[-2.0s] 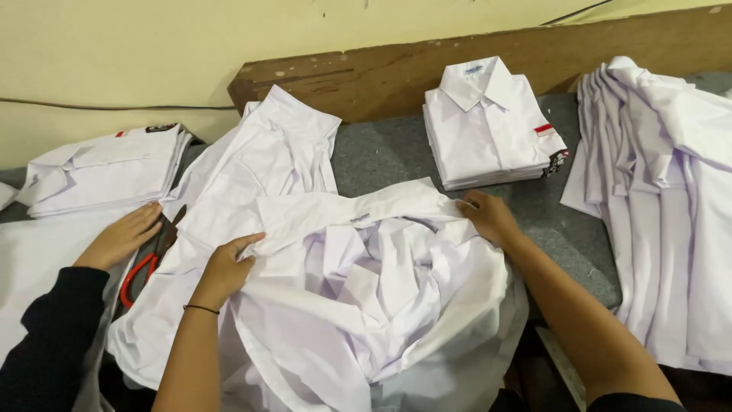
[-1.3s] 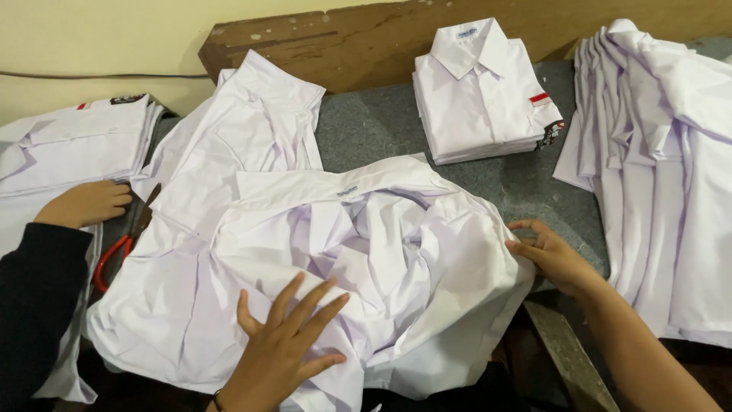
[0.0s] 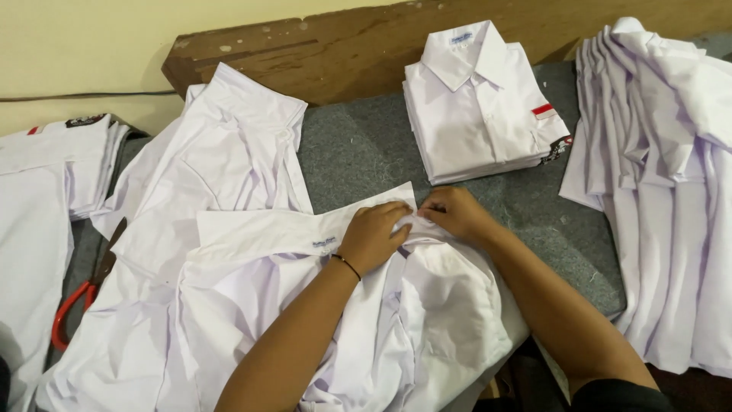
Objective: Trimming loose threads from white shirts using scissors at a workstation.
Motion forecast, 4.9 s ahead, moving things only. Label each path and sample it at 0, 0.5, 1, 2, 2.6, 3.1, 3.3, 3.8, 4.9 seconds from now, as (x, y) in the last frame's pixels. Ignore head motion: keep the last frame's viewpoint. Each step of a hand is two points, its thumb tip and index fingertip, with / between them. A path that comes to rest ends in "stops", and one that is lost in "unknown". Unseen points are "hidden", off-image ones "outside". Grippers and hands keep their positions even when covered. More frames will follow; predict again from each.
left hand: (411, 227)/(412, 213) (408, 227)/(412, 214) (409, 230)/(411, 220) (415, 212)/(413, 211) (412, 218)/(408, 195) (420, 227)/(415, 212) (421, 226)/(415, 211) (419, 228)/(410, 203) (422, 228)/(411, 205)

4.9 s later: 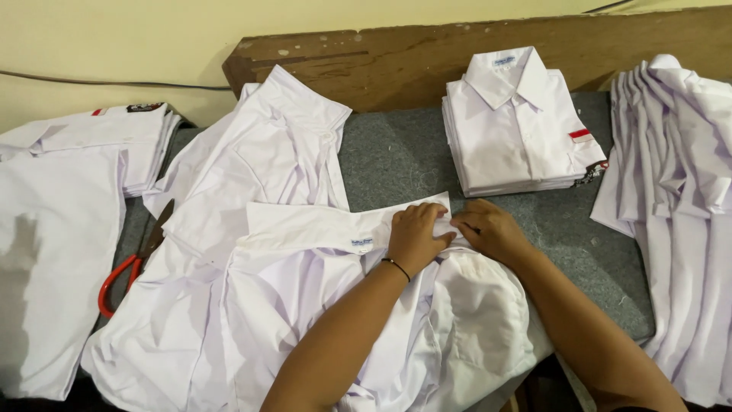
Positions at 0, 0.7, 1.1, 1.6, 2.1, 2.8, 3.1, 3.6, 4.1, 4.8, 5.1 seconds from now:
left hand: (454, 235)/(445, 212) (453, 236)/(444, 217) (453, 236)/(449, 220) (451, 227)/(454, 224) (455, 218)/(450, 217) (451, 235)/(448, 208) (449, 235)/(449, 212) (454, 228)/(454, 222) (450, 225)/(450, 224) (465, 231)/(457, 212) (463, 236)/(458, 219)
right hand: (456, 224)/(454, 222) (451, 227)/(450, 225) (461, 218)/(458, 219) (462, 234)/(459, 222) (455, 224)/(454, 220) (455, 221)/(452, 219) (457, 224)/(455, 223) (457, 217)/(457, 217) (466, 233)/(471, 224) (470, 224)/(475, 226) (482, 216)/(484, 218)

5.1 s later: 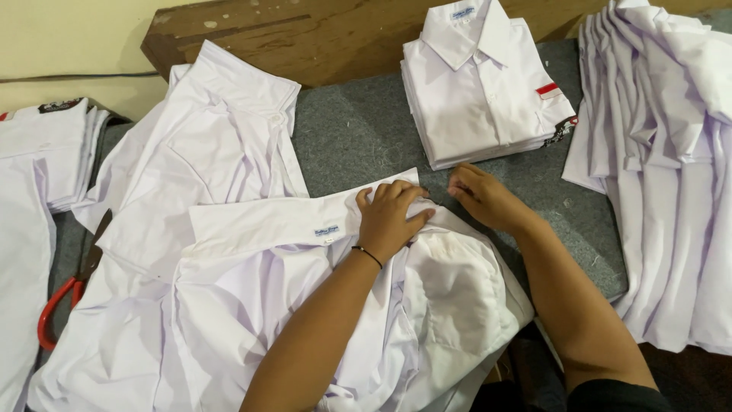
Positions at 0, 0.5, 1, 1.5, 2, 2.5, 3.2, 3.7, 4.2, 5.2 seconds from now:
left hand: (432, 214)/(426, 196) (431, 212)/(428, 198) (432, 214)/(424, 209) (431, 216)/(428, 204) (429, 214)/(425, 196) (428, 217)/(418, 184) (427, 215)/(425, 202) (403, 192)/(403, 189) (416, 201)/(423, 179) (396, 192)/(399, 170)
right hand: (451, 192)/(452, 193) (438, 207)/(441, 200) (434, 199)/(440, 200) (438, 211)/(442, 201) (442, 195)/(444, 192) (430, 205)/(429, 199) (442, 188)/(449, 198) (451, 220)/(446, 214) (442, 200)/(439, 198) (464, 239)/(448, 210)

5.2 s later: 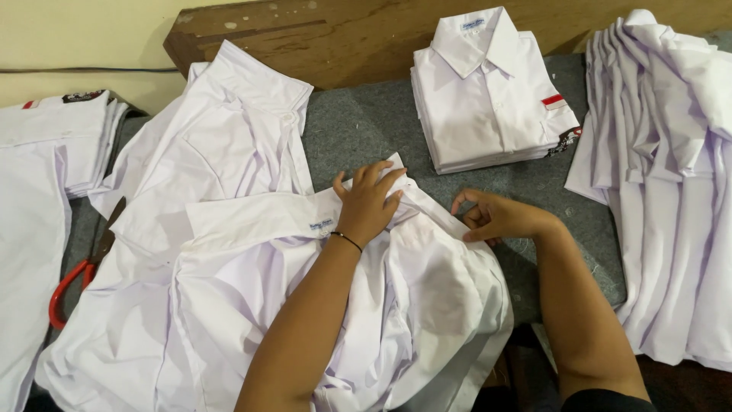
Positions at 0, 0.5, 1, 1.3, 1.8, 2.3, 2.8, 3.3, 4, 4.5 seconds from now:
left hand: (401, 193)/(404, 172) (410, 195)/(411, 191) (401, 187)/(405, 197) (389, 179)/(384, 181) (369, 177)/(369, 181) (389, 188)/(389, 181) (392, 189)/(392, 177) (392, 192)/(393, 170) (397, 194)/(390, 171) (402, 191)/(406, 174)
right hand: (465, 241)/(451, 213) (466, 244)/(454, 219) (448, 224)/(449, 222) (414, 200)/(415, 182) (399, 188)/(400, 175) (401, 185)/(401, 176) (405, 183)/(405, 181) (408, 184)/(410, 182) (418, 182)/(420, 181) (429, 174)/(429, 174)

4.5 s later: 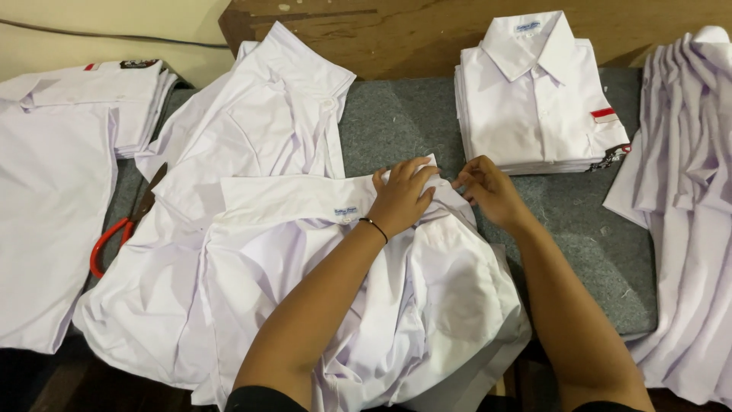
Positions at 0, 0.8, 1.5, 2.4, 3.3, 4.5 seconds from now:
left hand: (433, 189)/(438, 173) (446, 188)/(442, 180) (444, 189)/(449, 182) (445, 184)/(446, 185) (445, 165)/(445, 164) (446, 198)/(448, 187)
right hand: (462, 174)/(462, 175) (455, 188)/(457, 184) (465, 182)/(468, 181) (455, 199)/(457, 193) (452, 195)/(451, 191) (465, 198)/(466, 190)

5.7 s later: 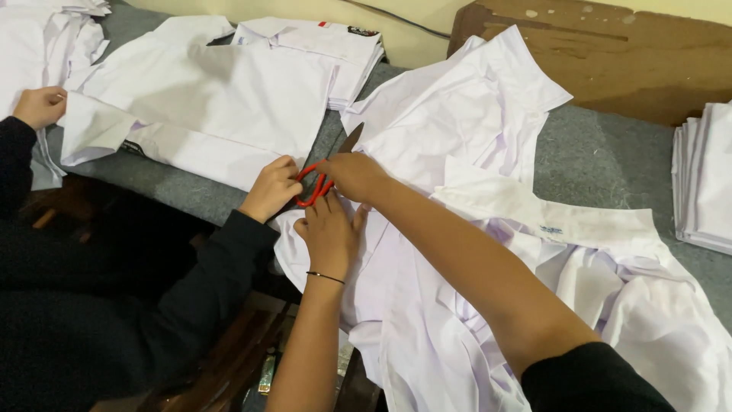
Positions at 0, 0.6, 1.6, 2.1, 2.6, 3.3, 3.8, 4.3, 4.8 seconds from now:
white collared shirt with blue label: (549, 303) (549, 303) (549, 303) (549, 303) (538, 314) (530, 314) (531, 316) (537, 316) (529, 313)
red-handled scissors: (331, 165) (347, 167) (614, 199) outside outside outside outside outside outside
left hand: (369, 208)/(334, 194) (378, 210)/(348, 202) (573, 264)/(608, 244) outside (716, 266)/(727, 246) (714, 259)/(709, 255) (713, 261)/(703, 259) (726, 236)/(704, 237) (695, 259)/(725, 248)
right hand: (338, 187)/(324, 177) (339, 184)/(339, 192) (594, 236)/(588, 225) outside outside outside outside outside outside

